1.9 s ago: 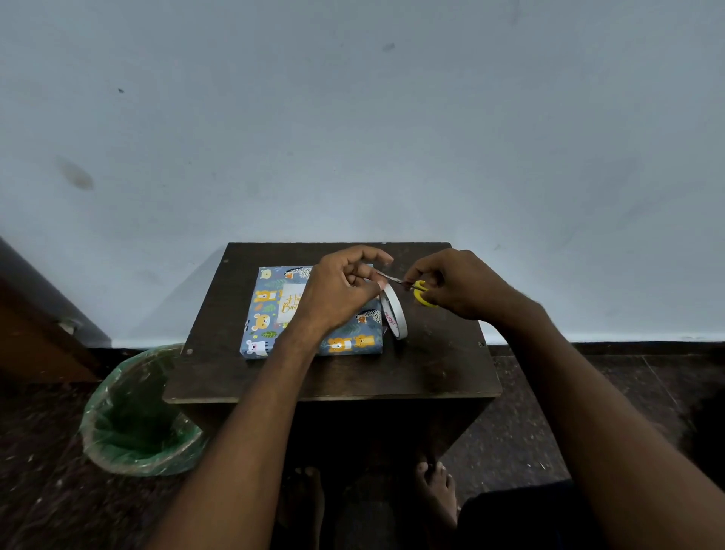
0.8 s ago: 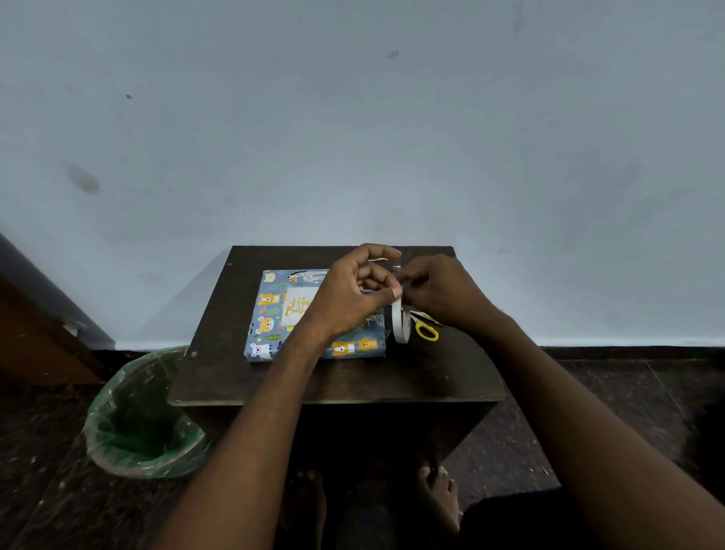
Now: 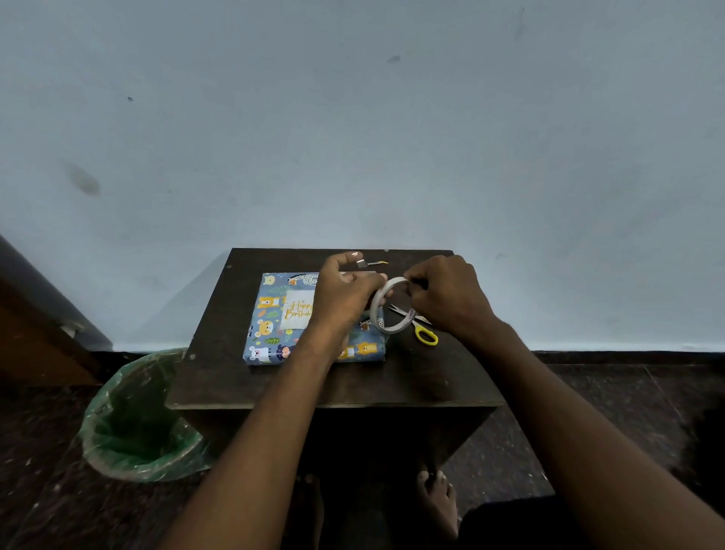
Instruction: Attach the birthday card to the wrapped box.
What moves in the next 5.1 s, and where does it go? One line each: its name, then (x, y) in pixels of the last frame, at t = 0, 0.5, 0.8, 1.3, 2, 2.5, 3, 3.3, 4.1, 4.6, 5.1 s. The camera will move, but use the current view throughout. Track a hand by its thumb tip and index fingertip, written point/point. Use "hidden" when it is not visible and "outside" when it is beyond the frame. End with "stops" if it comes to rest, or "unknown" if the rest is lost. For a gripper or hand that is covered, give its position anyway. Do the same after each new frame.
roll of clear tape: (393, 305) (394, 301) (401, 301) stops
small piece of clear tape: (361, 264) (357, 264) (351, 259) (320, 287) (288, 311) (285, 315) (285, 309) (285, 305) (282, 321) (277, 323) (274, 313)
left hand: (381, 277)/(363, 258) (373, 277)/(356, 257) (351, 275)/(348, 254) (295, 289)/(321, 279) (255, 315)/(280, 311) (248, 313)/(279, 310) (261, 307)/(283, 307) (267, 306)/(282, 303) (277, 318)/(265, 327) (272, 315)/(262, 328) (266, 319)/(272, 317)
right hand: (411, 286)/(422, 293) (415, 283)/(422, 289) (417, 283)/(417, 287) (426, 290)/(428, 294) (298, 300)/(291, 298) (289, 306)/(289, 307) (286, 303)/(287, 302) (290, 297)/(290, 302) (293, 313)/(294, 324) (287, 328)/(287, 334) (279, 317)/(281, 323)

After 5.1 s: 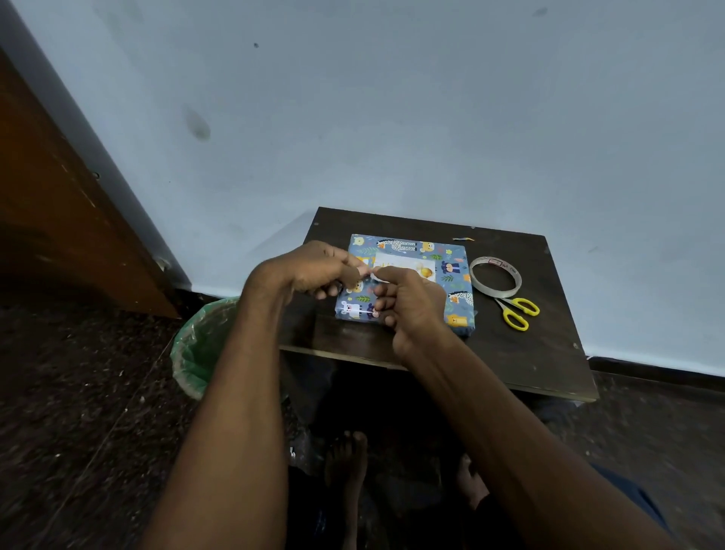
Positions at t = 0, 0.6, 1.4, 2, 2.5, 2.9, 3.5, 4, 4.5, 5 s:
small piece of clear tape: (369, 272) (366, 276) (377, 278) (372, 290) (371, 292) hidden hidden hidden hidden hidden
left hand: (359, 278)/(363, 277) (363, 271)/(368, 282) (371, 276)/(368, 280) (367, 292)/(347, 291) (363, 295)/(345, 295) (357, 266)/(346, 278) (362, 259)/(348, 254) (369, 257)/(367, 260) (354, 250)/(342, 237) (482, 287)/(486, 264)
right hand: (376, 277)/(379, 283) (367, 287)/(365, 296) (382, 275)/(385, 278) (384, 282)/(384, 297) (382, 285)/(401, 270) (371, 292)/(396, 274) (452, 265)/(465, 258) (455, 261)/(473, 243) (475, 263)/(468, 260) (511, 292)/(505, 281)

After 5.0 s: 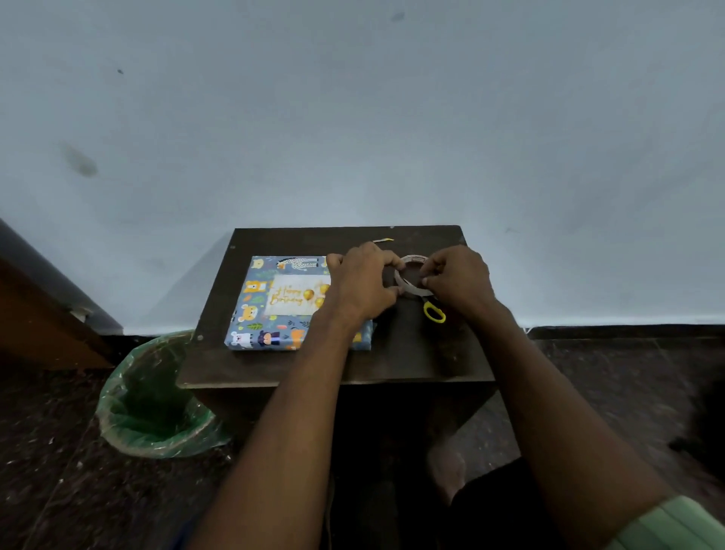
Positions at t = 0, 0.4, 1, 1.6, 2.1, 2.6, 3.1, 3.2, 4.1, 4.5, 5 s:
yellow-handled scissors: (433, 310) (433, 310) (436, 295) (444, 272) (448, 260) (439, 263) (441, 255) (440, 255) (437, 241) (433, 248) (434, 250)
roll of clear tape: (415, 276) (420, 280) (406, 239) (396, 235) (404, 229) (399, 243) (420, 264) (420, 264) (417, 246) (402, 249) (407, 259)
left hand: (400, 287)/(401, 264) (412, 293)/(408, 287) (392, 240)/(392, 245) (369, 226)/(377, 235) (382, 225)/(385, 234) (372, 238)/(382, 245) (407, 258)/(415, 228) (410, 260)/(414, 238) (404, 260)/(404, 264) (386, 247)/(394, 271) (401, 258)/(404, 261)
right hand: (428, 286)/(422, 277) (438, 275)/(456, 271) (436, 304)/(441, 302) (419, 255)/(425, 259) (418, 257)/(423, 260) (424, 237)/(412, 241) (419, 235)/(424, 248) (418, 236)/(421, 249) (419, 233)/(419, 252) (407, 256)/(407, 252) (409, 259)/(411, 261)

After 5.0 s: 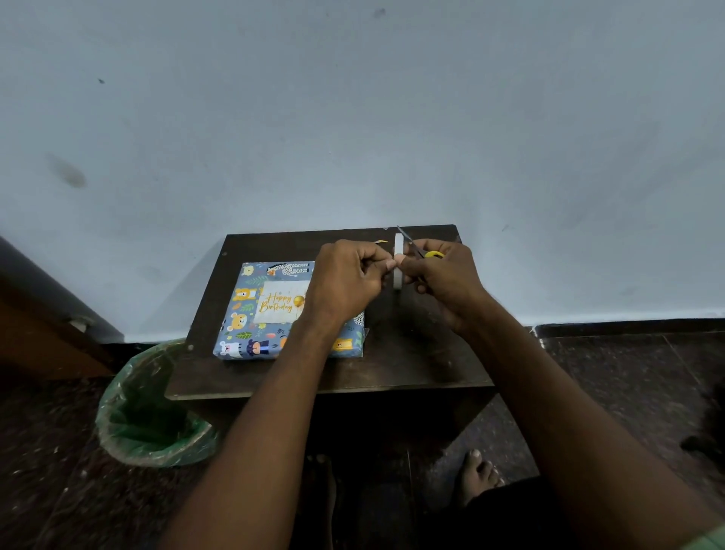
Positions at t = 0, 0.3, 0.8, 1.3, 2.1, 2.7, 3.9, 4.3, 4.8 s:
yellow-handled scissors: (424, 252) (415, 252) (440, 276) (466, 304) (528, 423) (503, 404) (521, 503) (478, 526) (474, 499)
roll of clear tape: (398, 261) (385, 247) (428, 287) (451, 309) (664, 532) (607, 480) outside outside outside
dark wooden cabinet door: (336, 426) (336, 426) (336, 426) (336, 426) (336, 426) (336, 426) (337, 515) (333, 532) (324, 526)
left hand: (390, 261)/(393, 264) (368, 247)/(365, 271) (404, 275)/(403, 266) (401, 278)/(407, 272) (453, 419)/(465, 414) (436, 426)/(453, 423) (441, 495)/(449, 495) (442, 479)/(433, 424) (427, 452)/(428, 482)
right hand: (399, 262)/(401, 263) (392, 255)/(391, 261) (410, 275)/(406, 285) (467, 282)/(436, 285) (529, 403)/(521, 399) (518, 391)/(520, 394) (506, 466)/(505, 484) (462, 490)/(456, 511) (468, 472)/(452, 455)

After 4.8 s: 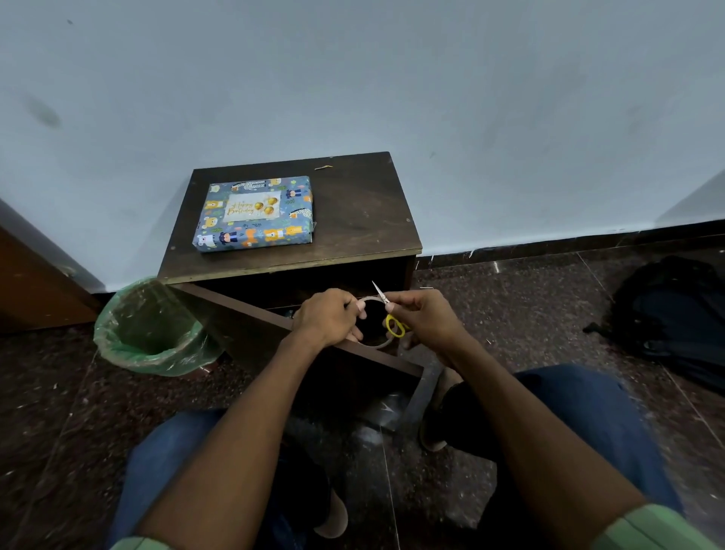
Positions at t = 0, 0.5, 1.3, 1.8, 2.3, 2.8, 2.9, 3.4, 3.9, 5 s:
yellow-handled scissors: (392, 319) (390, 301) (390, 307) (382, 301) (383, 294) (381, 288) (381, 288) (381, 288) hidden hidden
roll of clear tape: (374, 322) (370, 314) (372, 303) (368, 290) (368, 281) (364, 278) (364, 278) (364, 278) (364, 278) hidden
dark wooden cabinet door: (297, 369) (297, 369) (297, 369) (297, 369) (297, 369) (297, 369) (297, 369) (294, 358) (298, 321) (308, 312)
left hand: (361, 298)/(363, 319) (356, 291)/(360, 309) (355, 315)/(354, 312) (365, 327)/(359, 321) (365, 325)/(360, 321) (365, 322)/(362, 324) (365, 322)/(361, 324) (394, 328)/(388, 326) (386, 341)/(390, 276) (352, 241)/(356, 226)
right hand: (388, 304)/(378, 296) (392, 310)/(391, 309) (386, 319)/(386, 315) (376, 309)/(378, 307) (386, 300)/(381, 299) (400, 296)/(385, 299) (401, 295)/(383, 298) (427, 295)/(409, 310) (444, 279)/(404, 288) (377, 235)/(386, 211)

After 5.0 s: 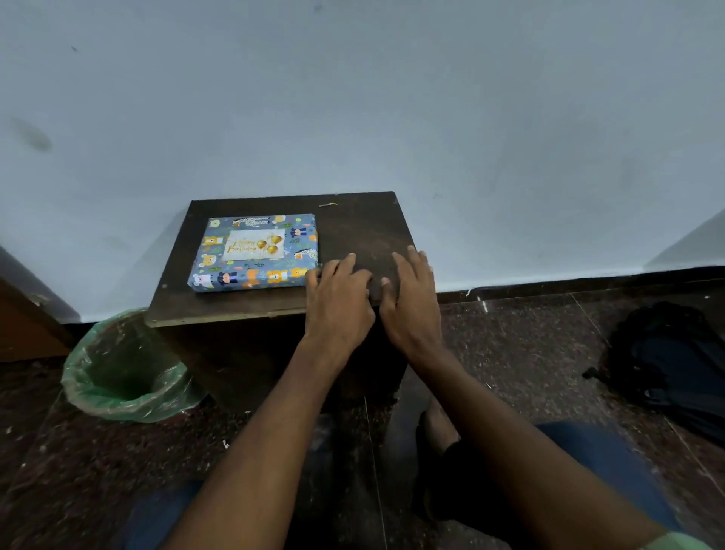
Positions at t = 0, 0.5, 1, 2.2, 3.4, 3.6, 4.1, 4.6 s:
small paper scrap: (328, 204) (328, 204) (333, 203) (337, 191) (141, 270) (96, 283) hidden hidden
left hand: (363, 288)/(366, 271) (313, 222)/(320, 218) (333, 204)/(329, 201) (329, 192)/(337, 194) (140, 275)/(143, 260) (97, 295)/(94, 274) (83, 301)/(68, 295) (84, 320)/(77, 307)
right hand: (389, 282)/(398, 257) (334, 228)/(333, 216) (346, 216)/(341, 201) (351, 213)/(351, 197) (153, 264)/(135, 262) (107, 278)/(89, 279) (115, 291)/(93, 285) (123, 293)/(97, 289)

